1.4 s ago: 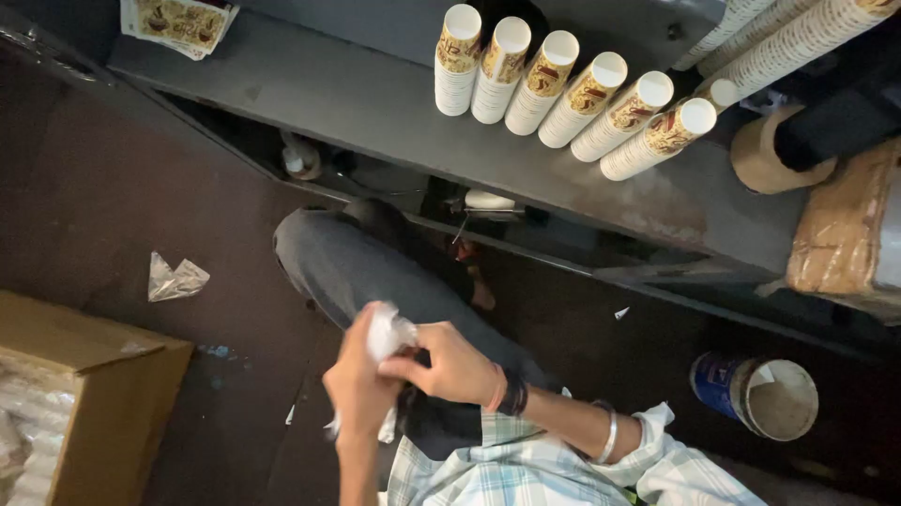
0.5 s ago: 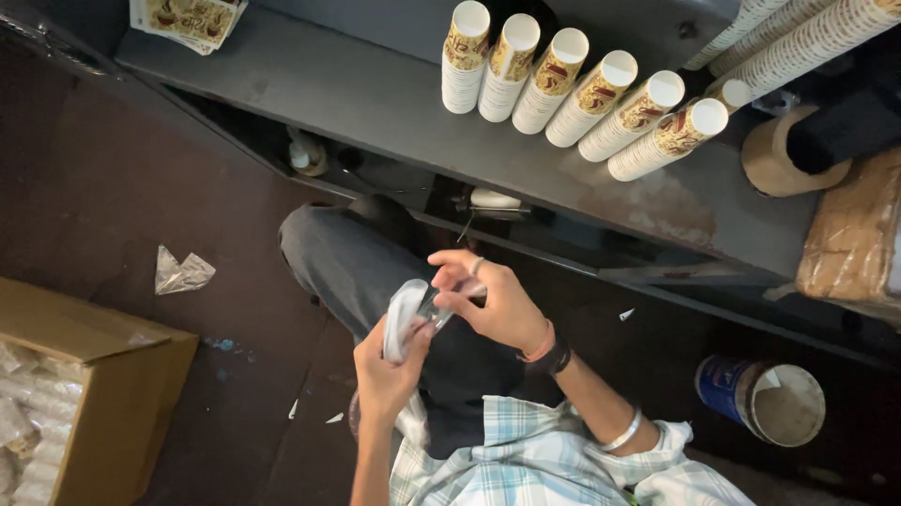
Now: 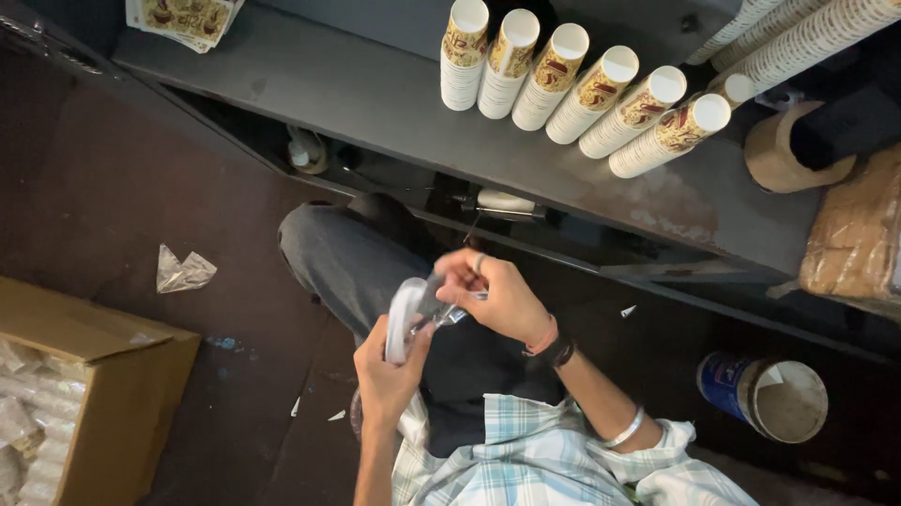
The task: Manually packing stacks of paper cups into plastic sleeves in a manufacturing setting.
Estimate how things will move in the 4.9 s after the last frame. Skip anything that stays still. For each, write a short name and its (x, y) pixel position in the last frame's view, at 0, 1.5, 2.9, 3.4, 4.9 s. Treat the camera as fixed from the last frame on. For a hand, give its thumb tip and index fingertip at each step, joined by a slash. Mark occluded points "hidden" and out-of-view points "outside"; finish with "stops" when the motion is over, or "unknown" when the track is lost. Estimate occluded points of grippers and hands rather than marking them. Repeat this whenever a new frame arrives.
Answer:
bundle of clear plastic sleeves: (404, 335) (507, 350) (435, 314) (388, 344) (405, 350)
clear plastic sleeve: (448, 306) (478, 382) (459, 403) (435, 391) hidden
stack of printed paper cups: (669, 138) (669, 138) (454, 424) (436, 402) hidden
left hand: (427, 327)/(416, 321) (517, 363)/(525, 351) (473, 316)/(469, 316) (422, 352)/(418, 330) (429, 333)/(432, 336)
right hand: (441, 293)/(439, 273) (528, 357)/(500, 346) (467, 381)/(455, 406) (414, 356)/(405, 334) (437, 300)/(440, 300)

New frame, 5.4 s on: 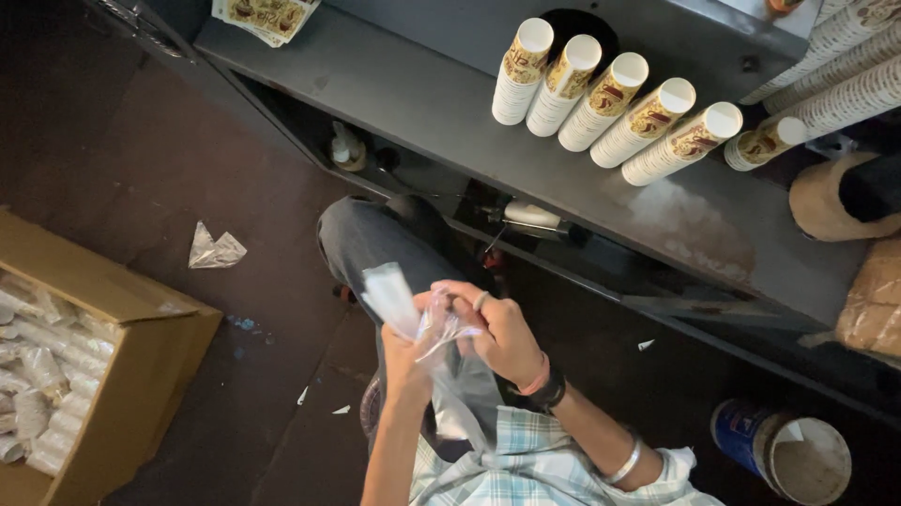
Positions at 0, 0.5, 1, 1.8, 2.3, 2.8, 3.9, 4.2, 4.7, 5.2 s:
bundle of clear plastic sleeves: (408, 330) (422, 329) (458, 321) (661, 186) (521, 255) (451, 322) (418, 311) (474, 286) stops
clear plastic sleeve: (453, 358) (466, 357) (480, 363) (760, 191) (546, 294) (495, 338) hidden hidden hidden hidden
stack of printed paper cups: (680, 146) (680, 146) (680, 146) (715, 148) (545, 291) (497, 352) hidden hidden hidden hidden
short stack of printed paper cups: (763, 143) (763, 143) (763, 143) (763, 143) (763, 143) (763, 143) (727, 145) (716, 127) hidden hidden
tall stack of printed paper cups: (847, 101) (847, 101) (847, 101) (847, 101) (847, 101) (847, 101) (847, 101) (847, 101) (847, 101) (846, 122)
left hand: (443, 317)/(444, 306) (455, 302)/(460, 300) (481, 306)/(481, 312) (710, 125)/(711, 120) (560, 242)/(563, 246) (483, 315)/(482, 300) (400, 258)/(427, 239) (479, 237)/(497, 233) (478, 240)/(491, 238) (476, 241)/(490, 237)
right hand: (458, 301)/(440, 288) (470, 304)/(449, 287) (495, 326)/(502, 337) (754, 107)/(792, 76) (586, 249)/(570, 244) (521, 249)/(499, 261) (691, 158)/(744, 125) (687, 129)/(725, 108) outside (806, 143)/outside

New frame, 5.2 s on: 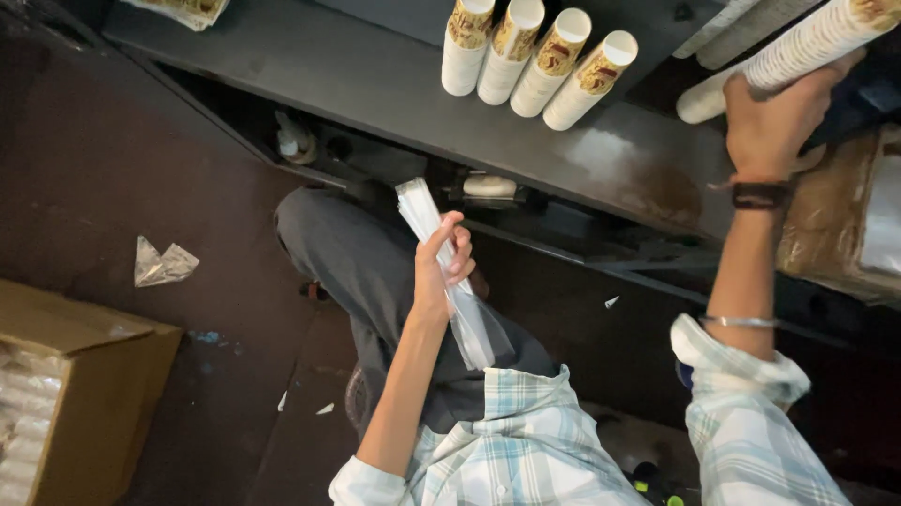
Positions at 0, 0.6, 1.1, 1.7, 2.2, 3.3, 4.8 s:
bundle of clear plastic sleeves: (448, 271) (454, 271) (451, 271) (450, 272) (452, 272) (467, 271) (490, 294)
tall stack of printed paper cups: (788, 59) (687, 79) (673, 79) (637, 95) stops
stack of printed paper cups: hidden hidden hidden (757, 63) (676, 131) (661, 122) (661, 122)
left hand: (445, 221)/(459, 216) (455, 220)/(468, 217) (453, 221)/(466, 218) (451, 223)/(464, 220) (455, 224)/(467, 222) (452, 222)/(481, 211) (522, 279)/(516, 282)
right hand: (753, 85)/(861, 55) (629, 115)/(667, 77) (658, 111)/(699, 67) (712, 130)/(774, 83) (642, 156)/(676, 134) (687, 174)/(739, 156) (540, 229)/(543, 226)

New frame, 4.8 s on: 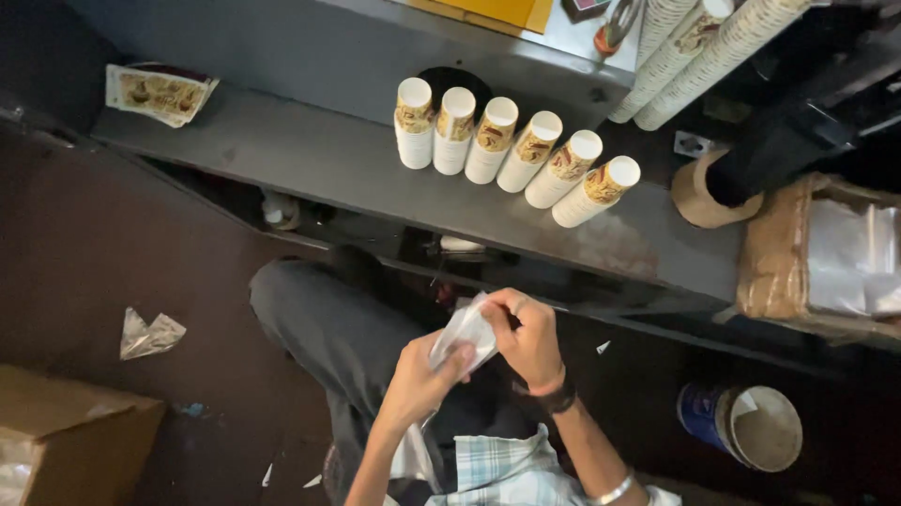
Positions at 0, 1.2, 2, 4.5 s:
bundle of clear plastic sleeves: (443, 365) (454, 353) (565, 244) (403, 347)
clear plastic sleeve: (476, 330) (509, 388) (633, 251) hidden
left hand: (472, 349)/(469, 352) (479, 333)/(482, 343) (605, 202)/(607, 199) (394, 300)/(411, 290)
right hand: (484, 303)/(487, 300) (524, 317)/(518, 340) (648, 162)/(650, 157) (766, 33)/outside

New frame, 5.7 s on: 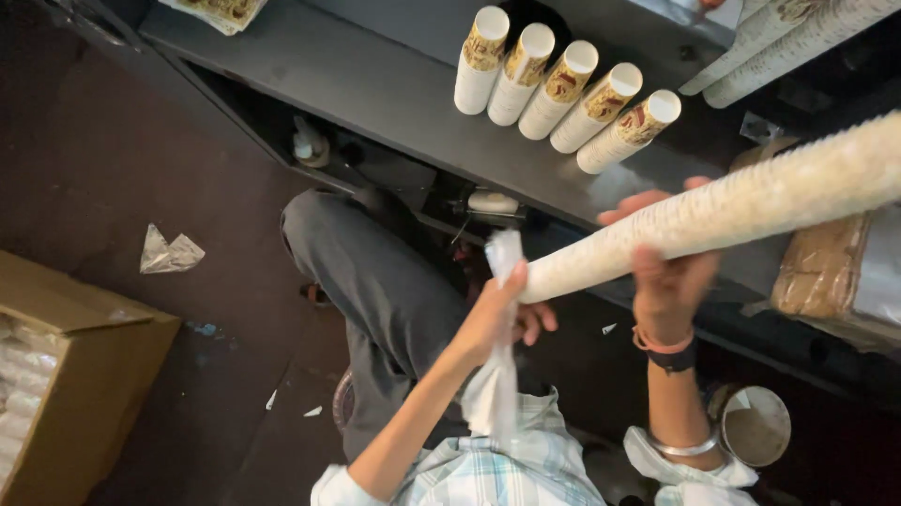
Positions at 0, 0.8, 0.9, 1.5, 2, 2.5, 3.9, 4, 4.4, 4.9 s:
bundle of clear plastic sleeves: (500, 330) (489, 294) stops
tall stack of printed paper cups: (711, 215) (725, 143) (723, 140) (719, 137) (663, 167) stops
stack of printed paper cups: hidden hidden hidden hidden (764, 134) (735, 187) (697, 187) stops
stack of printed paper cups: hidden hidden hidden hidden hidden hidden (793, 195) (781, 212) (717, 216) (715, 219)
left hand: (512, 260)/(546, 286) (510, 247)/(523, 251) (510, 247)/(522, 250) (509, 248)/(519, 251) (507, 248)/(517, 251) (504, 250)/(513, 251) (501, 250)/(511, 251) stops
right hand: (642, 249)/(694, 184) (676, 174)/(759, 130) (673, 174)/(743, 131) (683, 166)/(739, 127) (742, 163)/(780, 124) (718, 217)/(772, 185) (785, 218)/(799, 197) (753, 231)/(789, 214) (673, 231)/(710, 214) (779, 222)/(815, 195)

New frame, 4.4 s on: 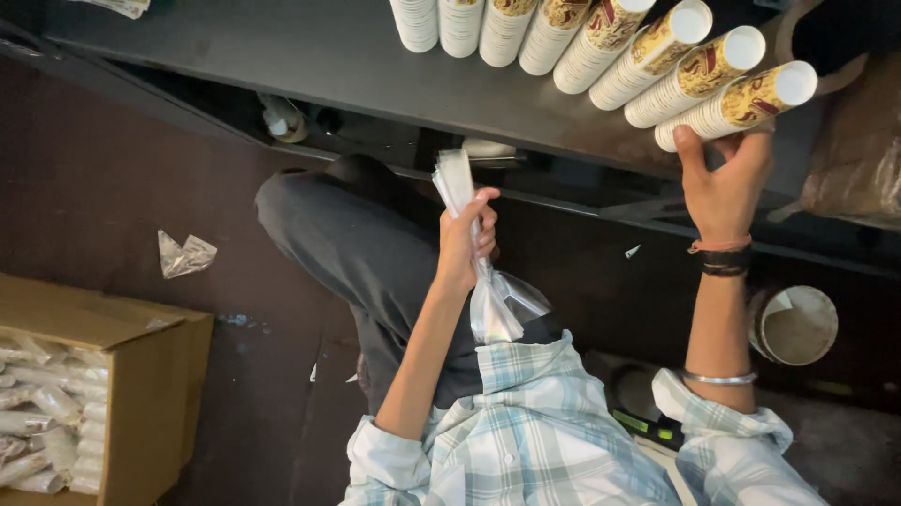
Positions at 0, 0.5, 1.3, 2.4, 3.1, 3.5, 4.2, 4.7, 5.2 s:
bundle of clear plastic sleeves: (474, 246) (474, 245) (474, 247) (476, 243) (500, 246) (491, 246) (465, 274) (443, 262) (526, 292)
stack of printed paper cups: (735, 107) (728, 112) (728, 112) (749, 122) (807, 90) (735, 107) stops
clear plastic sleeve: hidden hidden hidden hidden hidden (529, 188) (549, 229) (491, 290) (535, 333)
left hand: (481, 198)/(494, 194) (481, 198)/(493, 194) (480, 198)/(492, 196) (475, 190)/(494, 193) (503, 216)/(521, 203) (517, 228)/(514, 232) (508, 261)/(503, 246) (469, 232)/(479, 236) (528, 297)/(546, 283)
right hand: (681, 137)/(726, 105) (814, 100)/(863, 52) (790, 117)/(826, 85) (702, 151)/(745, 134) (742, 122)/(807, 65) (650, 161)/(716, 130) (615, 166)/(601, 159) (504, 202)/(488, 211) (541, 299)/(529, 295)

